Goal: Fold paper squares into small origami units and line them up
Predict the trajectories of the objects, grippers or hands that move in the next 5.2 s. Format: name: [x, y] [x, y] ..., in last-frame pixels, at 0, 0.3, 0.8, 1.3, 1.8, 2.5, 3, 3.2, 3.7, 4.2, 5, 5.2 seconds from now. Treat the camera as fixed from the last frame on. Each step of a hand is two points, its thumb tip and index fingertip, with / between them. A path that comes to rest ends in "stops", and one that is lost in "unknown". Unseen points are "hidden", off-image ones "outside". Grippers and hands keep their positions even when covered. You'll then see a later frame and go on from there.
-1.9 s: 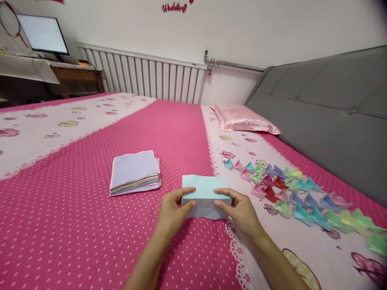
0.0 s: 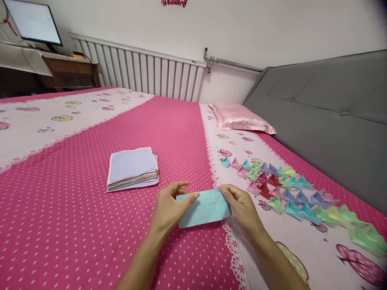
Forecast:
light blue origami paper: [204, 208] [204, 225] [215, 208] [210, 192] [209, 190] [200, 202] [198, 200] [199, 202] [204, 217] [203, 219] [205, 222] [205, 222]
left hand: [197, 194]/[190, 184] [206, 206]/[203, 223] [199, 198]/[199, 212] [191, 189]/[194, 198] [196, 193]/[197, 196] [193, 192]/[201, 191] [192, 191]/[200, 191] [193, 192]/[200, 192] [186, 192]/[185, 184] [192, 195]/[194, 190] [199, 211]/[204, 205] unknown
right hand: [223, 188]/[217, 192] [219, 193]/[212, 197] [232, 184]/[228, 189] [225, 190]/[218, 185] [222, 189]/[223, 194] [213, 206]/[204, 206] [218, 198]/[207, 197] [219, 201]/[207, 192] [189, 231]/[189, 199] [191, 227]/[190, 199] [194, 231]/[200, 192] [196, 238]/[202, 192]

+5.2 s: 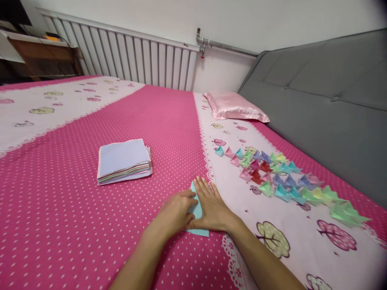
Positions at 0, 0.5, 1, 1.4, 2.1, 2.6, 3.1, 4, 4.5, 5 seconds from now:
light blue origami paper: [197, 209] [197, 209] [197, 209] [198, 209] [197, 193] [193, 191] [196, 192] [195, 181] stops
right hand: [189, 224]/[195, 182] [201, 239]/[202, 183] [212, 224]/[214, 174] [205, 197]/[209, 182] [207, 184]/[211, 166] [209, 184]/[207, 168] [200, 194]/[194, 191] [198, 193]/[193, 189] [200, 189]/[195, 188] [204, 187]/[205, 190]

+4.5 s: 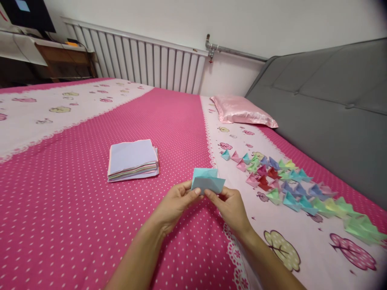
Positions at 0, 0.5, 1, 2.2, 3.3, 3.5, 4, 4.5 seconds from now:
light blue origami paper: [207, 181] [204, 181] [206, 188] [206, 197] [212, 216] [211, 211] [212, 201] [211, 203]
left hand: [203, 189]/[210, 181] [200, 185]/[208, 185] [202, 188]/[209, 195] [202, 186]/[205, 190] [210, 206]/[200, 218] [207, 199]/[199, 213] [202, 185]/[202, 194] [213, 194]/[212, 210]
right hand: [207, 191]/[202, 189] [211, 189]/[212, 192] [211, 188]/[217, 177] [215, 186]/[214, 185] [207, 198]/[207, 198] [209, 192]/[212, 200] [217, 184]/[221, 194] [219, 186]/[219, 195]

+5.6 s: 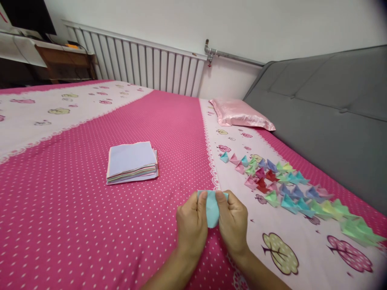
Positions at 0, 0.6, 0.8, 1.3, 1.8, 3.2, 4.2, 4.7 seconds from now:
light blue origami paper: [212, 209] [206, 206] [205, 193] [193, 199] hidden [215, 210] [231, 226] [211, 195]
left hand: [205, 195]/[205, 213] [192, 187]/[194, 208] [181, 184]/[190, 189] [179, 181]/[197, 173] [204, 204]/[213, 188] [226, 215]/[218, 182] [247, 244]/[236, 194] [214, 203]/[210, 181]
right hand: [218, 193]/[220, 209] [218, 194]/[216, 208] [214, 197]/[211, 188] [189, 227]/[185, 202] [210, 230]/[210, 189] [235, 210]/[199, 199] [242, 196]/[203, 188] [250, 191]/[214, 178]

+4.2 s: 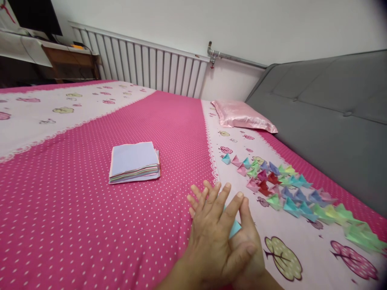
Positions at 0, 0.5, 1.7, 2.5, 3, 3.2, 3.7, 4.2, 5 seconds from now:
light blue origami paper: [234, 228] [214, 196] [205, 204] [194, 191] [190, 189] [192, 188] [193, 185] stops
left hand: [251, 247]/[240, 196] [217, 204]/[213, 182] [198, 187]/[205, 190] [195, 185]/[198, 182] [184, 181]/[188, 176] [186, 181]/[191, 176] [190, 184]/[196, 180] [195, 186]/[203, 184] [207, 195]/[210, 191]
right hand: [246, 198]/[206, 189] [253, 193]/[217, 179] [205, 206]/[204, 190] [212, 198]/[207, 188] [215, 210]/[201, 192] [208, 205]/[198, 197] [209, 202]/[203, 193] [215, 194]/[217, 197] [213, 196]/[212, 194]

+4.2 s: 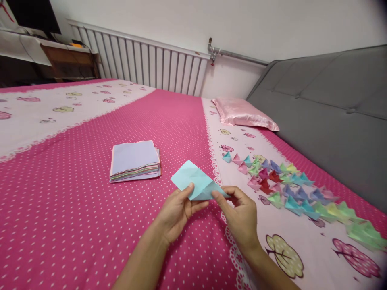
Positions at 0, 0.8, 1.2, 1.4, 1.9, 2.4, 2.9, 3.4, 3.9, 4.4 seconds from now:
light blue origami paper: [197, 182] [197, 183] [195, 182] [194, 182] [202, 188] [208, 185] [209, 181] [214, 222] [198, 196] [196, 194]
left hand: [196, 184]/[203, 182] [207, 194]/[211, 190] [205, 191]/[208, 189] [204, 188]/[207, 190] [210, 194]/[209, 197] [203, 189]/[200, 197] [196, 184]/[197, 190] [200, 187]/[209, 205] [194, 185]/[198, 190] [195, 187]/[199, 187]
right hand: [216, 192]/[218, 195] [214, 194]/[212, 192] [213, 194]/[213, 195] [213, 192]/[213, 193] [212, 192]/[212, 196] [218, 189]/[217, 194] [216, 190]/[217, 191] [216, 197]/[216, 199] [224, 190]/[216, 179] [196, 216]/[191, 187]

